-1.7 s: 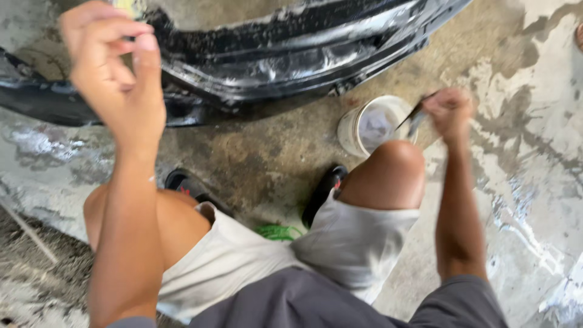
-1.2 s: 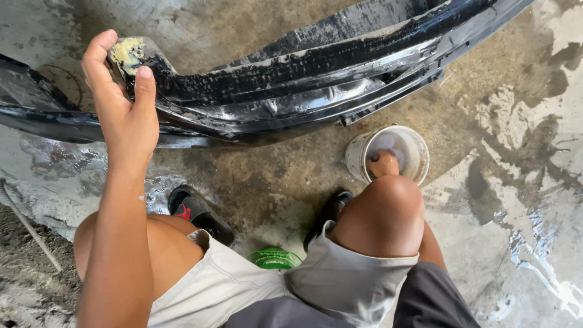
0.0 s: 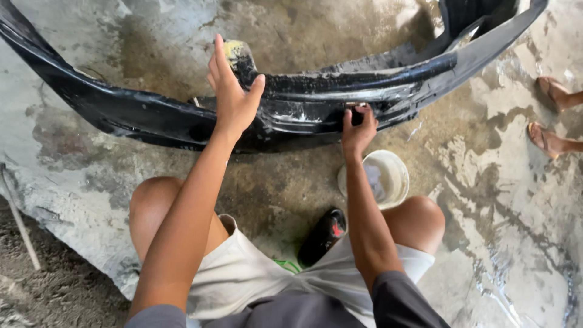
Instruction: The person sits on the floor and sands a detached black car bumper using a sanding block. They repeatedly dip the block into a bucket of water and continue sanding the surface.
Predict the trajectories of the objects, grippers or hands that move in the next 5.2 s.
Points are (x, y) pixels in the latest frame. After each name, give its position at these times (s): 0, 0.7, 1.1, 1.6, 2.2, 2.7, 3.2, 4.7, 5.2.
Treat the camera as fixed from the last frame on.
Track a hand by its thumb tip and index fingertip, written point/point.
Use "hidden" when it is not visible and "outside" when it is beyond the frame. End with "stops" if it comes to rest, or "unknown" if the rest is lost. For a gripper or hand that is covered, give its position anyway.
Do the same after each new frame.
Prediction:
sanding block wrapped in sandpaper: (355, 114) (303, 124) (276, 117) (281, 116) (274, 114) (325, 120) (351, 121) (334, 124) (312, 121)
left hand: (263, 75)/(215, 32) (255, 71)/(218, 36) (251, 78)/(209, 39) (256, 71)/(211, 34) (256, 72)/(211, 34) (235, 69)/(205, 38) (245, 82)/(240, 61) (257, 79)/(244, 56) (260, 77)/(246, 55)
right hand: (345, 105)/(353, 102) (295, 127)/(304, 126) (273, 119)/(282, 112) (271, 122)/(282, 107) (265, 109)/(274, 106) (319, 113)/(327, 101) (342, 107)/(351, 101) (323, 119)/(329, 109) (312, 121)/(319, 110)

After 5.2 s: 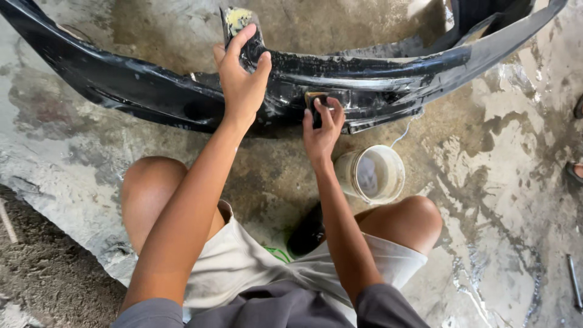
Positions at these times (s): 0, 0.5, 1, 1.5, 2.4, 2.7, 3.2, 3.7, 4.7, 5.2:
sanding block wrapped in sandpaper: (317, 106) (328, 101) (326, 97) (327, 105) (336, 114) (343, 100) (345, 111) (339, 118) (335, 95) (309, 95)
left hand: (267, 55)/(255, 30) (269, 57)/(258, 31) (271, 54)/(262, 26) (271, 54)/(260, 27) (271, 52)/(263, 28) (270, 52)/(262, 28) (273, 50)/(263, 30) (273, 58)/(262, 32) (283, 57)/(272, 30) (280, 55)/(268, 27)
right hand: (317, 105)/(325, 95) (317, 98)/(325, 93) (319, 94)/(326, 88) (316, 107)/(324, 98) (328, 112)/(337, 102) (336, 96)/(344, 91) (338, 113)/(344, 103) (333, 117)/(340, 109) (326, 92)/(334, 84) (304, 91)/(311, 83)

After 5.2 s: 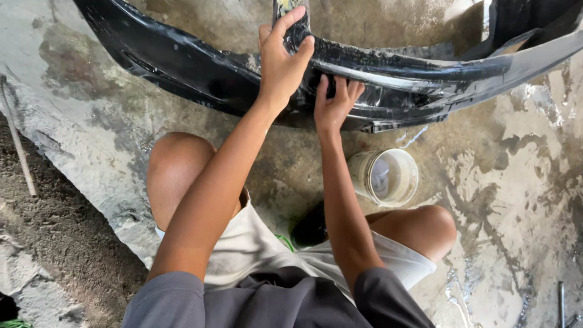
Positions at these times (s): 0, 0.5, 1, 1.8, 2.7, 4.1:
sanding block wrapped in sandpaper: (331, 87) (318, 83) (309, 82) (313, 80) (323, 91) (325, 97)
left hand: (311, 42)/(303, 12) (302, 36)/(303, 9) (304, 33)/(305, 10) (308, 32)/(305, 13) (304, 31)/(299, 16) (309, 36)/(304, 28)
right hand: (326, 83)/(334, 75) (313, 74)/(325, 62) (298, 83)/(318, 65) (302, 86)/(320, 65) (308, 101)/(325, 81) (311, 101)/(326, 90)

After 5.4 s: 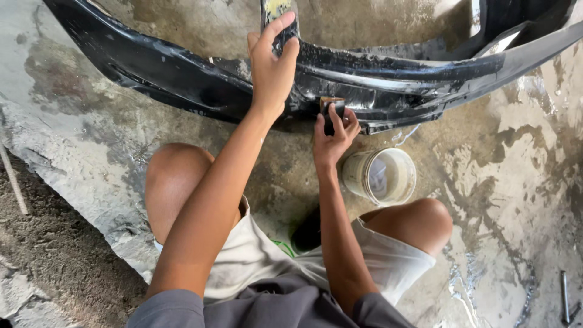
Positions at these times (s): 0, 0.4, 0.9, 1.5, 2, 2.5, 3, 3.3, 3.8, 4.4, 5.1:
sanding block wrapped in sandpaper: (332, 113) (328, 113) (317, 96) (301, 100) (302, 91) (295, 91) (281, 98) (280, 96) (278, 83) (271, 78) (274, 78)
left hand: (294, 42)/(292, 19) (295, 44)/(292, 22) (290, 44)/(291, 23) (290, 43)/(289, 20) (286, 44)/(285, 20) (277, 34)/(287, 18) (261, 25)/(283, 14) (258, 17)/(285, 19) (264, 28)/(252, 1) (262, 28)/(264, 25) (266, 27)/(269, 22)
right hand: (327, 107)/(337, 97) (323, 108)/(331, 96) (309, 91)/(313, 86) (295, 97)/(304, 85) (294, 86)/(300, 85) (281, 105)/(288, 89) (277, 116)/(280, 103) (276, 110)/(278, 96) (277, 106)/(281, 91) (268, 93)/(267, 75) (279, 97)/(277, 81)

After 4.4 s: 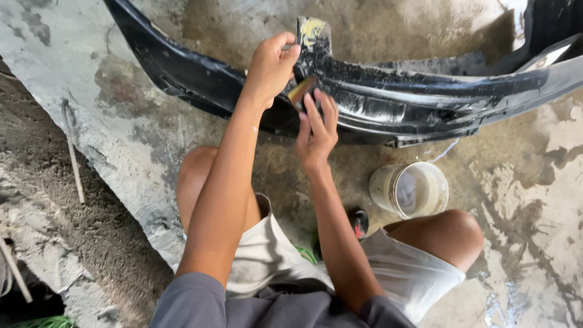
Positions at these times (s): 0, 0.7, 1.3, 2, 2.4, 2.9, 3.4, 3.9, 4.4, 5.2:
sanding block wrapped in sandpaper: (304, 94) (307, 94) (311, 101) (411, 178) (397, 192) (388, 217) (434, 203) (439, 182) (396, 169) (383, 145)
left hand: (299, 48)/(301, 46) (303, 47)/(305, 42) (303, 50)/(305, 50) (299, 49)/(302, 46) (273, 56)/(278, 53) (264, 62)/(270, 62) (272, 62)/(277, 62) (263, 45)/(261, 37) (388, 157)/(391, 144) (377, 134)/(379, 124)
right hand: (300, 108)/(301, 91) (310, 111)/(310, 96) (311, 110)/(310, 94) (417, 173)/(429, 171) (384, 187)/(393, 192) (372, 201)/(379, 204) (423, 204)/(421, 183) (443, 194)/(448, 168) (410, 175)/(417, 151) (381, 156)/(395, 134)

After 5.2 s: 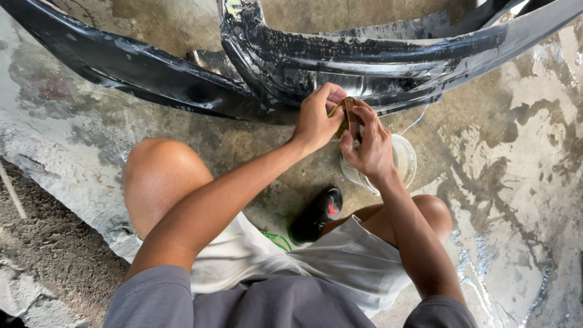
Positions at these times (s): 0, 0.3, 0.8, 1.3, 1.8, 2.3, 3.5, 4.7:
sanding block wrapped in sandpaper: (349, 118) (352, 119) (367, 113) (359, 114) (358, 121) (357, 127) (352, 129) (349, 122)
left hand: (342, 107)/(343, 96) (346, 105)/(344, 99) (363, 123)/(361, 102) (360, 127)/(355, 108) (362, 128)/(357, 106) (359, 129)/(359, 92) (349, 129)/(345, 115) (349, 132)/(342, 125)
right hand: (347, 131)/(360, 106) (339, 131)/(359, 106) (357, 126)/(387, 105) (364, 129)/(371, 104) (364, 133)/(374, 109) (341, 143)/(364, 104) (346, 144)/(360, 107) (354, 134)/(356, 121)

